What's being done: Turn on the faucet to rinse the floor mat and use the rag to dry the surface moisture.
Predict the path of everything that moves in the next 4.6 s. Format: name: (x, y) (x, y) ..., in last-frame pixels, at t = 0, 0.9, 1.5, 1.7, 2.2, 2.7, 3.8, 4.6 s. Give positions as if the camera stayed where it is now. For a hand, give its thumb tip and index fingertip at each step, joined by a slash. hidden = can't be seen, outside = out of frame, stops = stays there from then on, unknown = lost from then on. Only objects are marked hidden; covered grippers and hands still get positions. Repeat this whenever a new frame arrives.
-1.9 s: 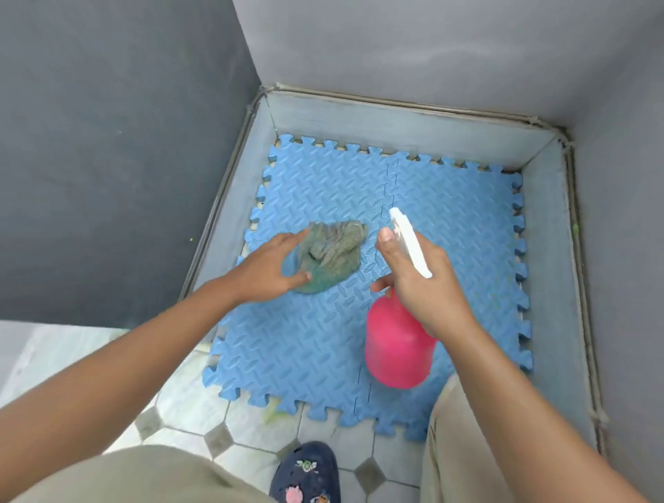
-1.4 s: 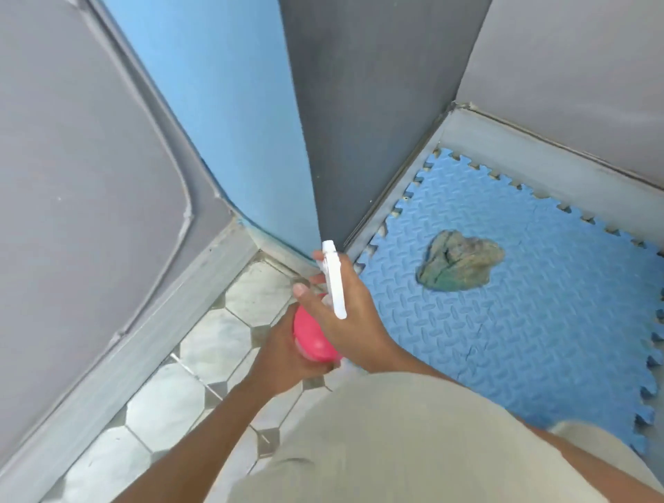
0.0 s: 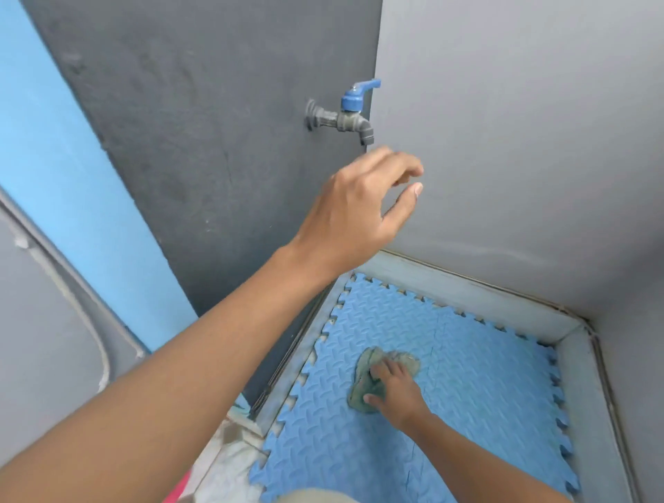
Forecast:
gray-green rag: (378, 375) (387, 370) (393, 378) (406, 384) (408, 382) (415, 407) (445, 427) (495, 431)
blue faucet handle: (358, 93) (375, 86) (379, 87) (380, 87) (379, 88) hidden hidden hidden
left hand: (410, 185)/(409, 177) (396, 76)/(364, 112) (400, 76)/(372, 106) (399, 75)/(372, 107) (397, 76)/(374, 107) (370, 72)/(362, 49) (302, 433)/(298, 404) (329, 431)/(306, 413)
right hand: (366, 396)/(372, 367) (375, 391)/(387, 367) (392, 399)/(405, 368) (408, 396)/(424, 367) (396, 379)/(415, 362) (402, 415)/(423, 398) (446, 447)/(448, 416) (488, 451)/(496, 426)

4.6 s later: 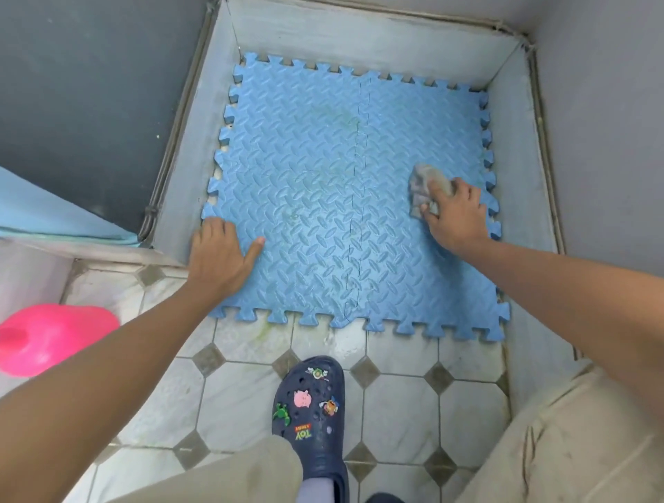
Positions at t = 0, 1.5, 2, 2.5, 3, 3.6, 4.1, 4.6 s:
gray-green rag: (427, 191) (369, 255) (360, 243) (466, 186) (290, 227) (279, 259) (338, 184) (296, 270)
left hand: (257, 240)/(229, 233) (276, 243)/(262, 212) (275, 242)/(262, 210) (265, 211)/(248, 194) (238, 206)/(235, 187) stops
right hand: (422, 207)/(429, 183) (386, 271)/(377, 244) (364, 270)/(366, 247) (460, 199)/(476, 185) (312, 239)/(295, 216) (300, 269)/(280, 256) (344, 188)/(341, 169) (323, 282)/(298, 265)

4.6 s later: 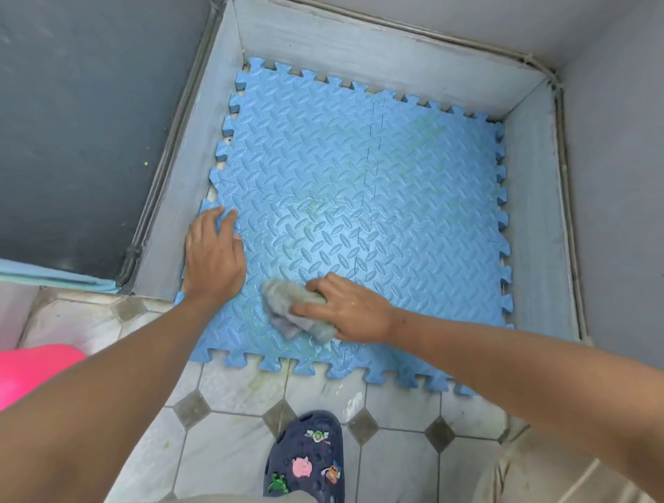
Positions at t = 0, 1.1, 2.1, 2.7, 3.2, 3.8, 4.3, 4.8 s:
gray-green rag: (294, 310) (427, 151) (453, 111) (317, 66) (350, 81) (235, 359) (255, 231) (291, 328)
left hand: (232, 236)/(229, 214) (232, 237)/(229, 214) (235, 233)/(229, 213) (234, 234)/(229, 214) (232, 234)/(228, 215) (203, 261)/(222, 226) (168, 332)/(192, 288) (164, 325)/(191, 299)
right hand: (322, 323)/(297, 305) (430, 178)/(439, 149) (464, 141)/(469, 115) (306, 122)/(303, 93) (363, 114)/(362, 88) (306, 352)/(267, 343) (290, 241)/(281, 208) (333, 297)/(306, 271)

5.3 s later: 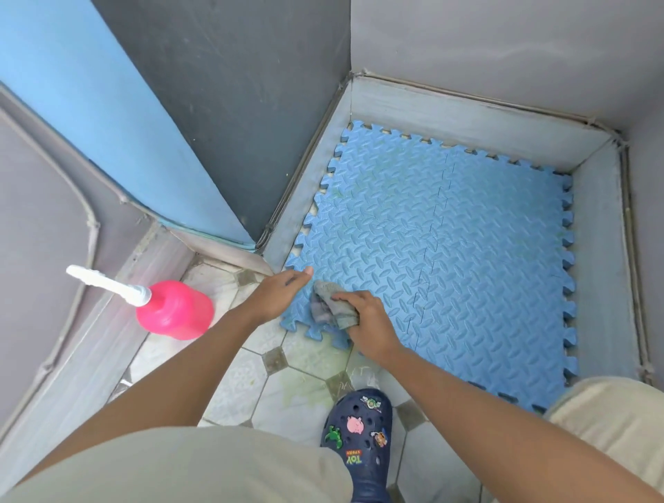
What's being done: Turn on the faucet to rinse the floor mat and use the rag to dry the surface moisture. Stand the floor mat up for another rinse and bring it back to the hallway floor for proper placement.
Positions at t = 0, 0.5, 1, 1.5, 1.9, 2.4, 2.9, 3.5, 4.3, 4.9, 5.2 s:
gray-green rag: (332, 306) (219, 310) (185, 263) stops
blue foam floor mat: (434, 252) (434, 252) (434, 252) (437, 248) (423, 217) (336, 140) (334, 136) (332, 155) (356, 205) stops
left hand: (314, 271)/(309, 277) (229, 279)/(219, 270) (266, 262)/(245, 259) (314, 260)/(288, 268) (300, 155)/(240, 164) (179, 8)/(93, 42) outside outside outside outside outside
right hand: (348, 324)/(334, 297) (297, 328)/(296, 292) (341, 315)/(337, 301) (371, 292)/(376, 280) (373, 213)/(386, 194) (218, 239)/(280, 99) (222, 269)/(261, 124) (258, 254)/(296, 151) (366, 165)/(382, 154) (351, 173)/(375, 157) (351, 174)/(376, 158)

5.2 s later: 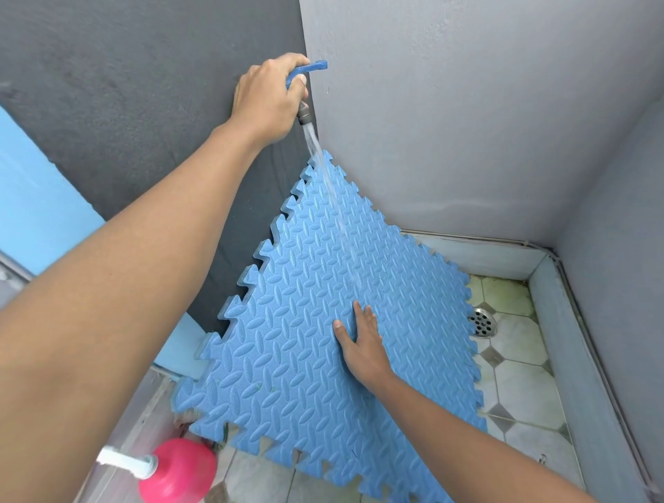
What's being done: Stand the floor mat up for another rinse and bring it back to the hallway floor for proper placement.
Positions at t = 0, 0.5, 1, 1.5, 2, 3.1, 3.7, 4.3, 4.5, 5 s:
blue foam floor mat: (348, 332) (349, 330) (342, 331) (324, 324) (343, 336) (360, 336) (364, 346) (363, 341) (362, 341) (383, 329)
blue faucet handle: (302, 71) (294, 75) (294, 75) (294, 75) (294, 75) (294, 75) (294, 75) (318, 66) (310, 71) (288, 83)
left hand: (295, 76)/(310, 68) (317, 193)/(313, 177) (289, 243)/(280, 227) (286, 241)/(281, 226) (286, 247)/(277, 236) (285, 248)/(277, 233) (329, 200)/(317, 196) (311, 64)/(282, 61) (298, 65)/(281, 52) (354, 212)/(310, 199)
right hand: (337, 321)/(357, 300) (335, 321)/(355, 300) (319, 263)/(333, 247) (306, 194)/(311, 180) (339, 275)/(354, 259) (314, 471)/(341, 386) (323, 468)/(327, 393) (317, 491)/(328, 395) (320, 486)/(322, 401) (383, 470)/(369, 390)

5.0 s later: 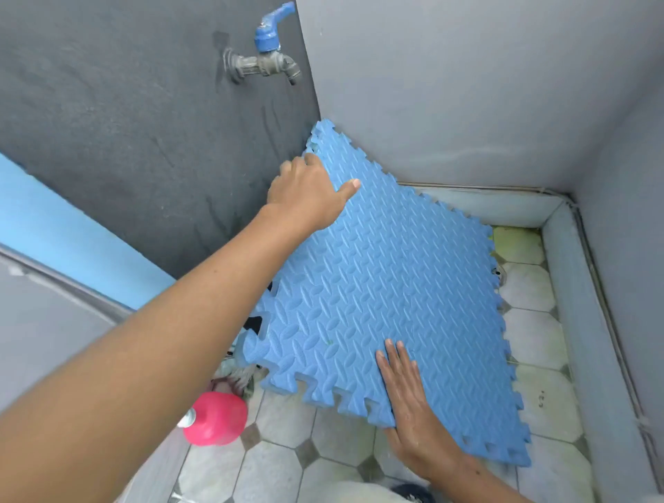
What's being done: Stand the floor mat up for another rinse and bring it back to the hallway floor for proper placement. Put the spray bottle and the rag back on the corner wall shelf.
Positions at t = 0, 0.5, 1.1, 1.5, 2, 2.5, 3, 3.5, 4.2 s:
blue foam floor mat: (389, 296) (409, 298) outside outside outside hidden outside outside outside
left hand: (355, 178)/(309, 165) (423, 225)/(386, 194) unknown
right hand: (393, 415)/(378, 349) outside/(548, 387) unknown

